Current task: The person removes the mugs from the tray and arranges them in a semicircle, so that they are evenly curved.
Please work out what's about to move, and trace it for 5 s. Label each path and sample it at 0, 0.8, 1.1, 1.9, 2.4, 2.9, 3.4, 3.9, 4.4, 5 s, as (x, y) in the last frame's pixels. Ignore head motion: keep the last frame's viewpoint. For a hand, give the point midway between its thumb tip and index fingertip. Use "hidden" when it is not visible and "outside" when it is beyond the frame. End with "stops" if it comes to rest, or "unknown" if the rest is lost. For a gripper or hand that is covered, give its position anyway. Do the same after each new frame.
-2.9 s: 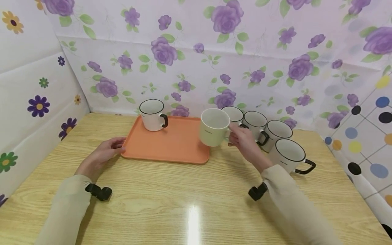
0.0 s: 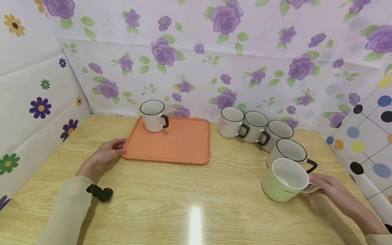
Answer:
white mug with black rim and handle: (153, 116) (153, 116) (153, 116) (153, 116) (158, 118) (164, 124) (179, 127) (194, 137) (217, 162) (243, 184)
right hand: (299, 177) (269, 109) (232, 99) (167, 115) (163, 123) (172, 125) (190, 129) (208, 142) (233, 167) (263, 191)

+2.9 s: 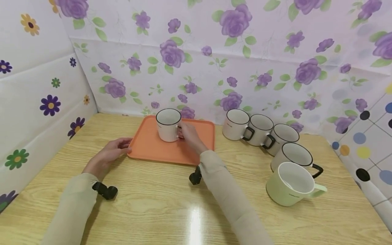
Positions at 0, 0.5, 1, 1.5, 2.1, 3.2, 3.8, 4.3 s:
white mug with black rim and handle: (169, 125) (184, 128) (199, 138) (223, 164) (248, 186) (260, 193) (263, 195) hidden
right hand: (178, 126) (196, 130) (214, 144) (239, 169) (268, 194) (277, 201) (280, 201) unknown

